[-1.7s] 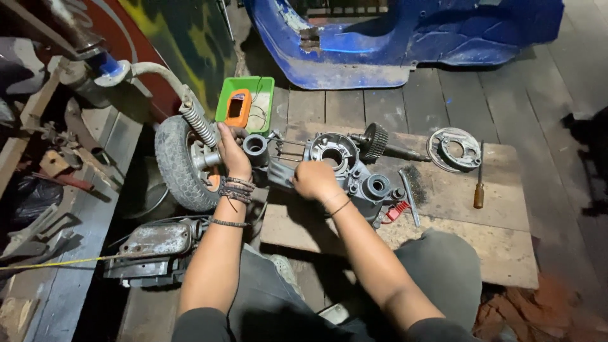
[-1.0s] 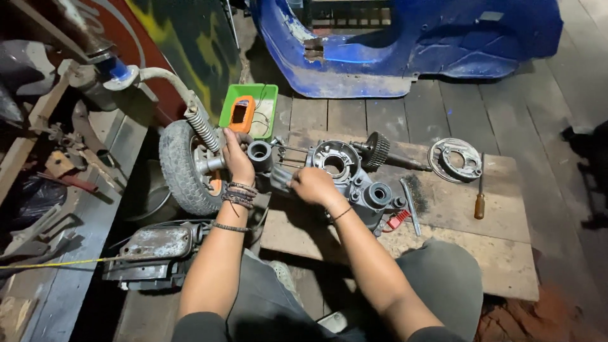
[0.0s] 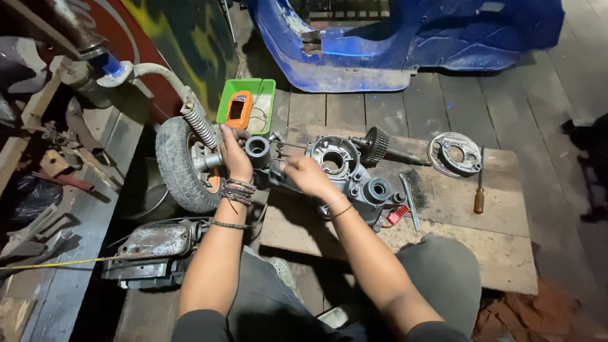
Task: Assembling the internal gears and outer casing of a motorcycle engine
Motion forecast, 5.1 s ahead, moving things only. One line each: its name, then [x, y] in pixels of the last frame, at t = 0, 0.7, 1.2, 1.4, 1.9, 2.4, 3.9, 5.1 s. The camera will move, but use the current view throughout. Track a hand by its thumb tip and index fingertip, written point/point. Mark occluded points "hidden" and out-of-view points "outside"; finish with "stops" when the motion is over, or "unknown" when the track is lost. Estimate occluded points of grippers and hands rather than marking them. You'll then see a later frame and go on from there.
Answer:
right hand: [282, 167]/[283, 174] [288, 178]/[293, 179] [287, 180]/[294, 182] [286, 179]/[294, 182] [287, 180]/[294, 182] [276, 176]/[280, 181] [289, 180]/[292, 185] [278, 168]/[282, 174]

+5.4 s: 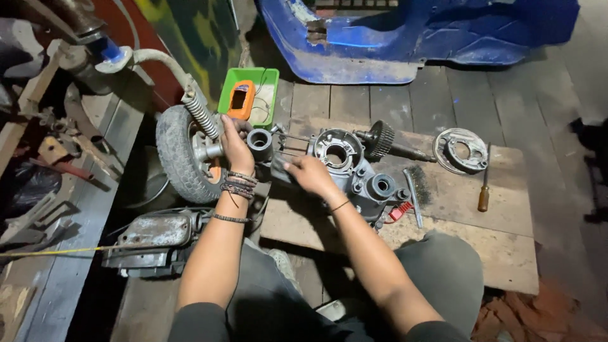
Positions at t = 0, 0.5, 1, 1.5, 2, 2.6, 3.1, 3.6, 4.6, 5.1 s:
right hand: [286, 167]/[289, 171] [289, 150]/[287, 157] [279, 152]/[286, 157] [294, 161]/[298, 162] [285, 129]/[285, 136] [281, 156]/[286, 157] [284, 155]/[290, 154] [284, 133]/[286, 143] [281, 154]/[288, 158] [280, 150]/[288, 156]

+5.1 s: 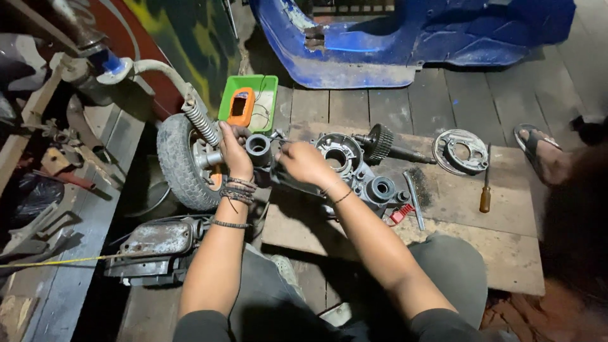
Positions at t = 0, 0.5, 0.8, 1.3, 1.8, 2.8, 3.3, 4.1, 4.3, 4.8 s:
small piece of sandpaper: hidden [282, 152] [281, 151] hidden hidden hidden [288, 135] [359, 132] [352, 126] [351, 152]
left hand: [221, 121]/[252, 135] [221, 121]/[253, 135] [223, 123]/[251, 138] [221, 121]/[252, 135] [219, 119]/[252, 136] [220, 122]/[252, 135] [222, 121]/[253, 133] [233, 104]/[258, 119] [228, 105]/[250, 116] [262, 125]/[255, 119]
right hand: [277, 157]/[285, 163] [285, 147]/[290, 154] [285, 148]/[290, 154] [287, 174]/[297, 175] [276, 172]/[283, 178] [282, 163]/[285, 169] [296, 131]/[295, 142] [363, 129]/[364, 137] [358, 127]/[360, 132] [351, 152]/[352, 150]

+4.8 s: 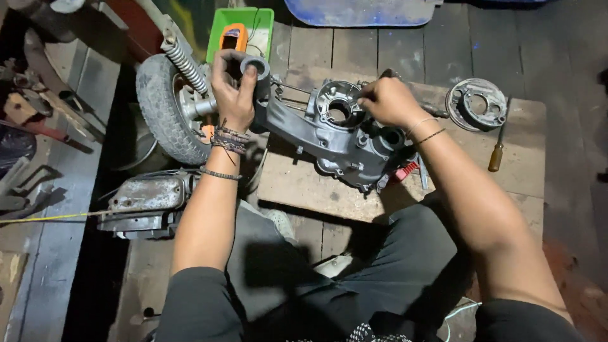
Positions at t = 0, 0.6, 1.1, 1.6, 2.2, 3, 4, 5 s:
small piece of sandpaper: [357, 102] hidden hidden hidden hidden hidden hidden [406, 86]
left hand: [251, 66]/[243, 57] [251, 68]/[256, 68] [251, 69]/[253, 61] [249, 70]/[256, 67] [250, 70]/[255, 70] [249, 69]/[256, 69] [248, 72]/[255, 76] [246, 80]/[257, 77]
right hand: [357, 102]/[357, 100] [325, 137]/[329, 140] [330, 136]/[335, 141] [326, 128]/[328, 131] [313, 118]/[317, 121] [305, 138]/[304, 135] [319, 133]/[321, 136] [412, 93]/[413, 99]

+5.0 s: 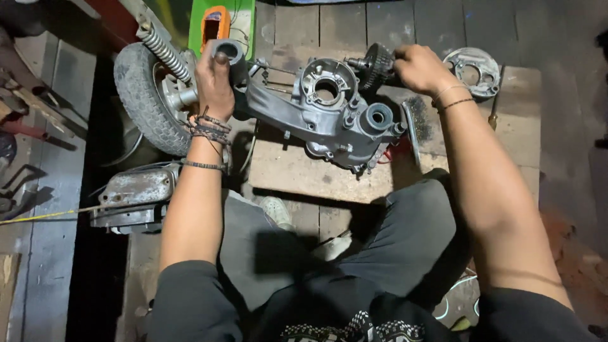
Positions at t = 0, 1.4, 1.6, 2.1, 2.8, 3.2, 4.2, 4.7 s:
small piece of sandpaper: [394, 57] hidden hidden hidden [367, 59] [339, 67] hidden hidden
left hand: [220, 57]/[235, 55] [186, 83]/[222, 74] [186, 85]/[225, 79] [184, 71]/[223, 67] [191, 65]/[225, 63] [193, 61]/[226, 61] [200, 67]/[227, 66] [199, 62]/[231, 62]
right hand: [401, 63]/[402, 71] [359, 112]/[380, 114] [360, 101]/[383, 112] [353, 96]/[371, 95] [363, 72]/[369, 61] [341, 74]/[347, 70] [317, 72]/[321, 73] [306, 90]/[316, 86]

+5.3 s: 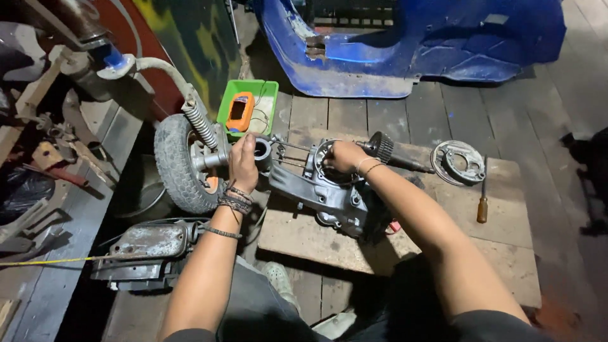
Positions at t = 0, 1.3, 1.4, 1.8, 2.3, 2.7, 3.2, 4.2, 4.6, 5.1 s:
grey metal engine casing: [327, 187] [330, 183] [330, 184] [332, 182] [335, 181] [333, 182] [332, 182] [330, 189] [326, 200] [330, 195]
small piece of sandpaper: hidden [351, 148] [353, 147] [362, 144] [368, 136] [372, 129] [379, 120] hidden hidden hidden
left hand: [249, 135]/[264, 135] [247, 134]/[269, 137] [244, 140]/[260, 141] [247, 136]/[266, 137] [250, 134]/[271, 137] [247, 133]/[268, 136] [246, 132]/[263, 133] [235, 136]/[255, 153] [229, 156]/[248, 171] [257, 122]/[269, 145]
right hand: [325, 162]/[331, 162] [348, 155]/[356, 154] [337, 163]/[342, 161] [361, 145]/[370, 146] [351, 170]/[355, 165] [358, 153]/[361, 153] [366, 125]/[375, 126] [376, 206]/[391, 186] [381, 209]/[392, 184] [386, 188]/[394, 171]

